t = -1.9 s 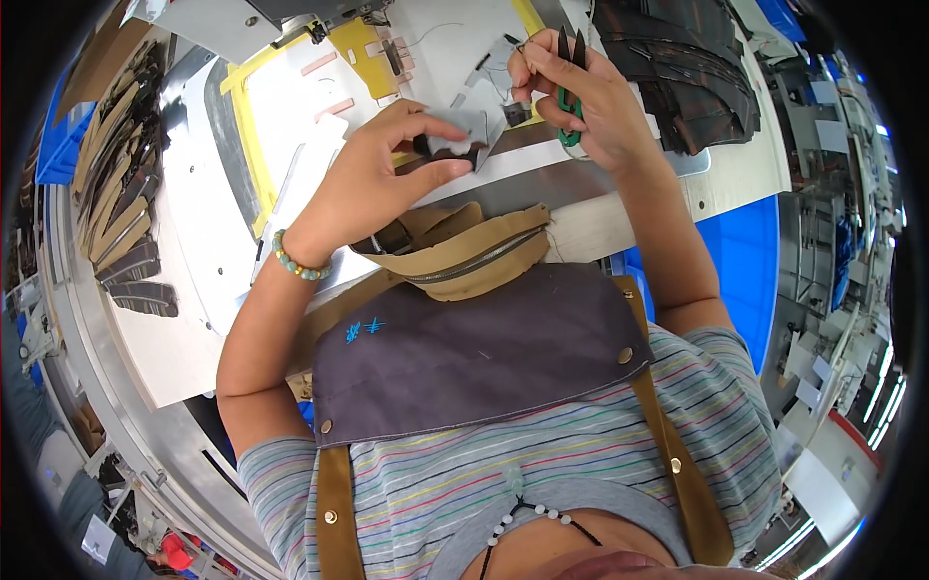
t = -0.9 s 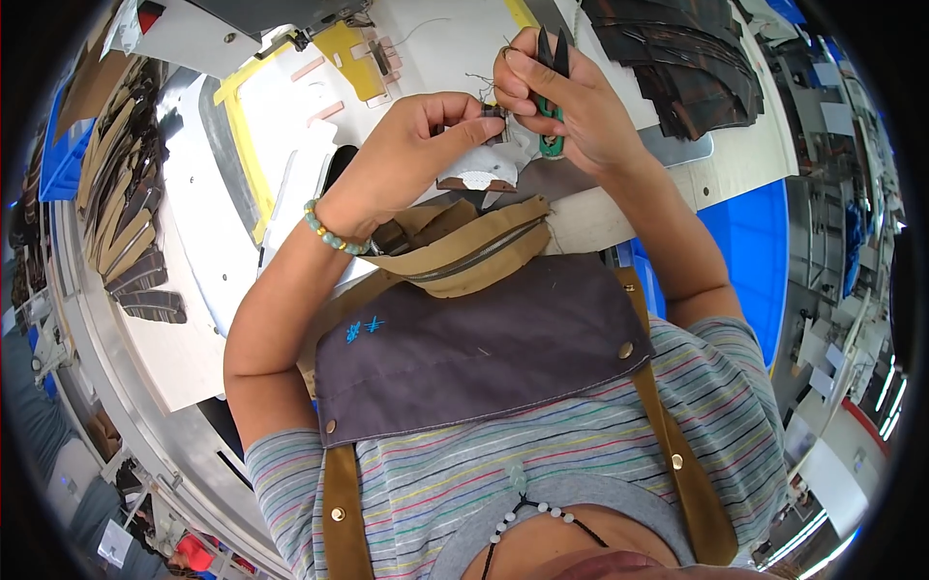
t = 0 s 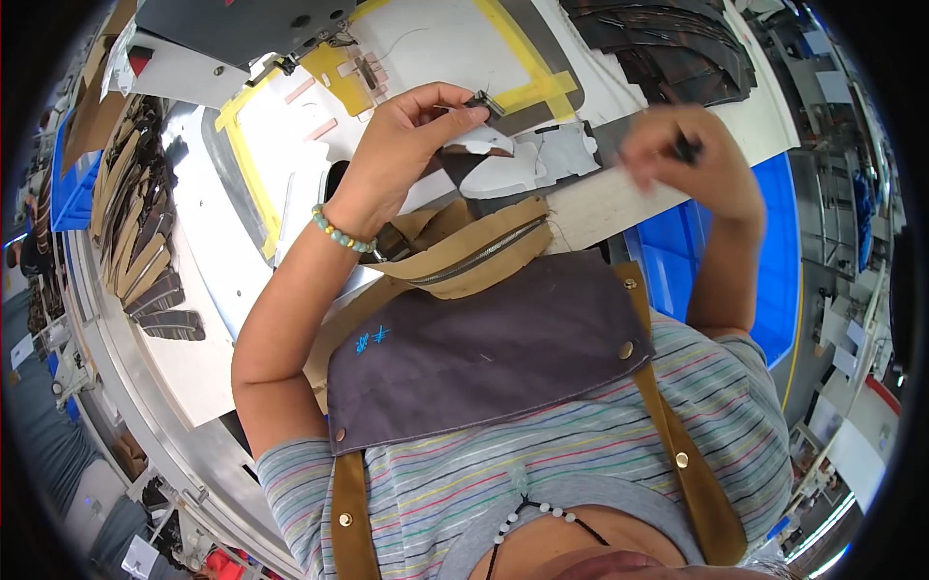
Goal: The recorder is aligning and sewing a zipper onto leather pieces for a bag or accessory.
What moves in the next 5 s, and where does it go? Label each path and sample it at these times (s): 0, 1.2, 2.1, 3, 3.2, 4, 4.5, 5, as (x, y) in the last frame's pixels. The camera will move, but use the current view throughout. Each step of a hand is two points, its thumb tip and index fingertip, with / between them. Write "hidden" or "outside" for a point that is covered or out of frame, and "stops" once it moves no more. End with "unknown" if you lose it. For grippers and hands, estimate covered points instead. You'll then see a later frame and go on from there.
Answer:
green-handled thread snips: (682, 146) (556, 119) (644, 190) (524, 124) (532, 151) (652, 125) (661, 123) (661, 123)
small dark plaid tab: (486, 104) (494, 129) (477, 125) (476, 129) (469, 116) (460, 92) (451, 86) (450, 87)
left hand: (469, 114)/(473, 108) (473, 141)/(478, 133) (453, 129)/(462, 132) (457, 128)/(468, 112) (441, 115)/(454, 102) (440, 105)/(439, 90) (440, 98)/(439, 90) (432, 94)/(438, 89)
right hand: (628, 169)/(613, 157) (510, 138)/(504, 120) (616, 230)/(612, 207) (486, 134)/(498, 134) (495, 177)/(504, 179) (623, 147)/(631, 131) (492, 81)/(499, 66) (476, 58)/(466, 67)

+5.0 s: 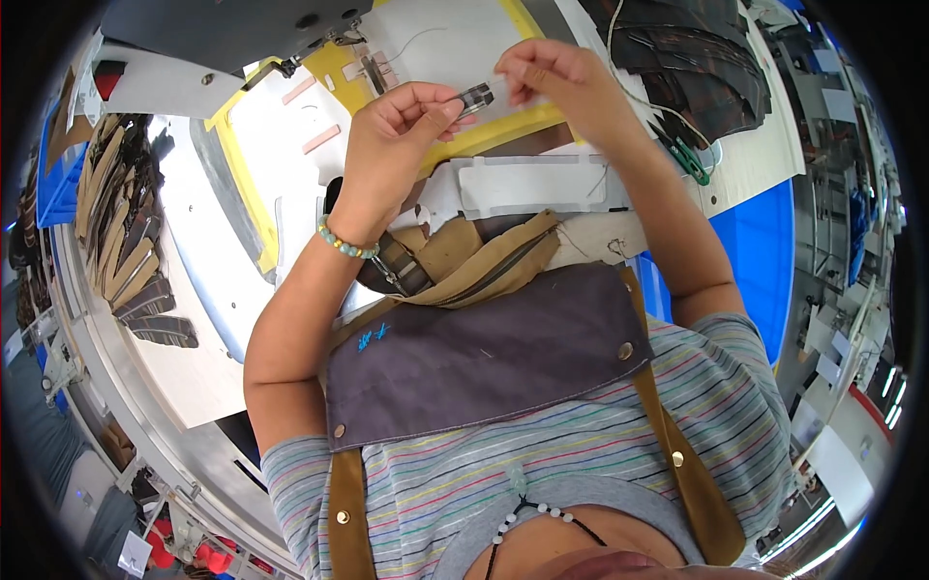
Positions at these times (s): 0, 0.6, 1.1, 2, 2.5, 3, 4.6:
small dark plaid tab: (475, 99) (516, 86) (509, 93) stops
tan and plaid zipper panel: (464, 261) (464, 261) (464, 261) (414, 221) (272, 252) (199, 203) (251, 213)
flat gray-white taped template: (528, 184) (528, 184) (495, 155) (294, 306) hidden hidden hidden
left hand: (456, 106)/(461, 100) (460, 161)/(471, 120) (450, 160)/(464, 141) (281, 223)/(301, 194) (162, 241)/(149, 190) unknown
right hand: (508, 72)/(494, 78) (530, 70)/(525, 61) (522, 184)/(512, 138) (508, 248)/(478, 217) (487, 99)/(440, 40) (239, 305)/(213, 248) (421, 59)/(415, 42)

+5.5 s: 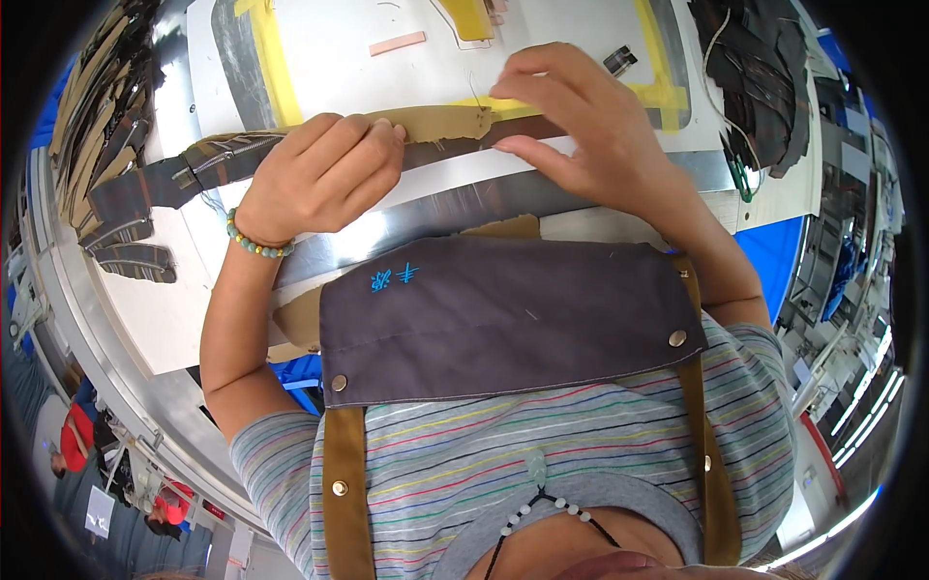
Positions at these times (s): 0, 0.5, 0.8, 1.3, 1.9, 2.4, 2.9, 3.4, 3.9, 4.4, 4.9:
tan and plaid zipper panel: (276, 151) (271, 148) (272, 139) (293, 145) (300, 146) stops
left hand: (380, 143)/(382, 144) (381, 144)/(407, 118) (421, 107)/(427, 82) (460, 104)/(455, 100) (459, 103)/(454, 96) (466, 101)/(468, 79) (460, 101)/(465, 76) stops
right hand: (516, 139)/(497, 95) (545, 127)/(542, 122) (686, 218)/(686, 208) (577, 150)/(578, 128) (534, 101)/(528, 82) (529, 104)/(516, 78) (535, 102)/(520, 73) (529, 100)/(519, 75) (521, 108)/(521, 97) (577, 87)/(580, 83) (549, 108)/(556, 106)

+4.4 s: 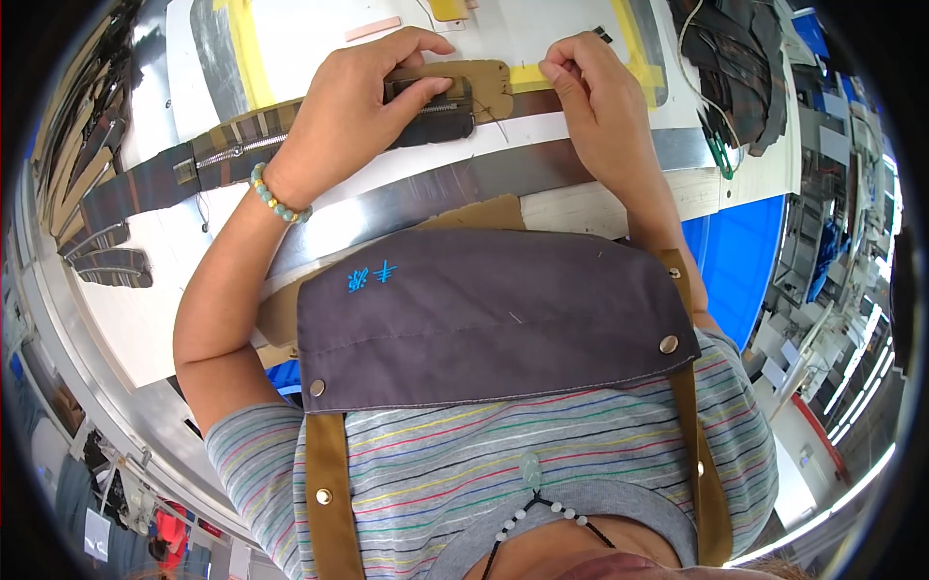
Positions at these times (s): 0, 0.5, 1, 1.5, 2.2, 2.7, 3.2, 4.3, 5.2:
right hand: (551, 66)/(554, 63) (524, 89)/(531, 87) (515, 89)/(523, 89) (506, 91)/(516, 90) (516, 80)/(523, 77) (501, 74)/(508, 69) (516, 77)/(522, 76) (524, 89)/(522, 78) (633, 119)/(641, 126)

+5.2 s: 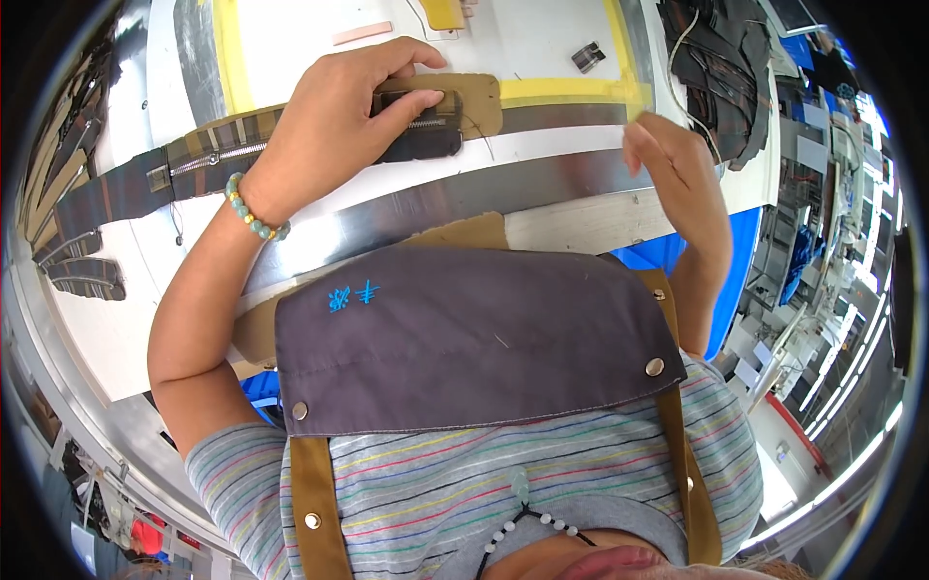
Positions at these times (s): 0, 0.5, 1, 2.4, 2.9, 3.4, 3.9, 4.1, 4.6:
tan and plaid zipper panel: (261, 142) (262, 134) (193, 133) (297, 28) (299, 29) (288, 23) (257, 33) (276, 19) (301, 29)
left hand: (428, 97)/(436, 66) (426, 100)/(438, 67) (352, 57)/(350, 48) (335, 1)/outside (342, 2)/outside (328, 33)/outside (300, 16)/(291, 9) (315, 8)/(314, 0) (332, 11)/(318, 1)
right hand: (626, 138)/(632, 145) (512, 148)/(526, 75) (548, 84)/(555, 22) outside outside (497, 39)/(468, 6) (501, 45)/(468, 10) (499, 43)/(469, 11) (514, 21)/outside

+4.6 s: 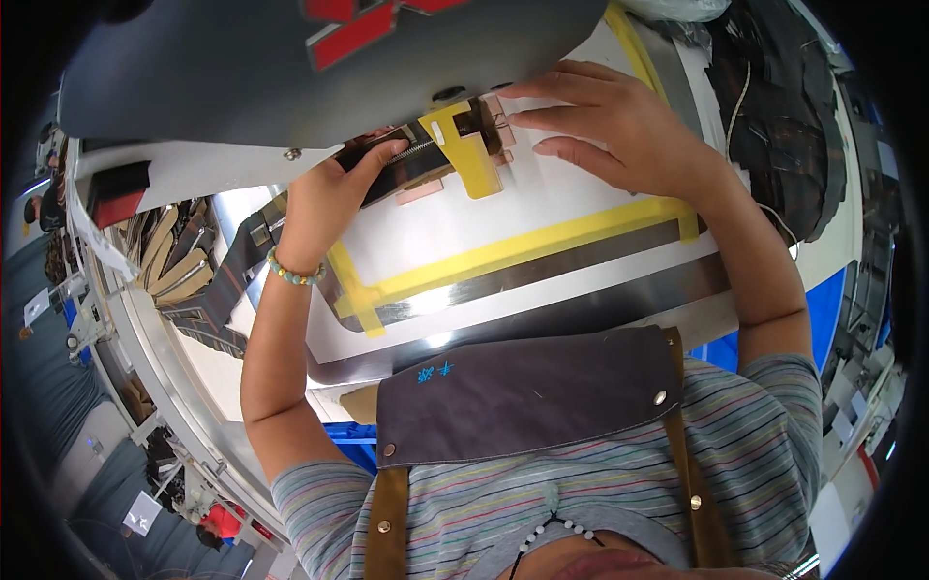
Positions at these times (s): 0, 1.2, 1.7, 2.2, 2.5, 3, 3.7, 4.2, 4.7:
tan and plaid zipper panel: (370, 171) (318, 189) (315, 186) (311, 194) stops
left hand: (391, 153)/(377, 138) (405, 200)/(406, 171) (402, 200)/(405, 173) (414, 213)/(410, 157) (416, 215)/(410, 158) (416, 213)/(411, 156) (416, 213)/(413, 158) (415, 212)/(414, 156) (427, 218)/(427, 160)
right hand: (547, 154)/(522, 130) (543, 191)/(505, 154) (543, 187)/(508, 150) (541, 188)/(504, 147) (538, 186)/(506, 146) (534, 181)/(498, 127) (528, 189)/(493, 125) (533, 173)/(505, 116) (541, 190)/(506, 149)

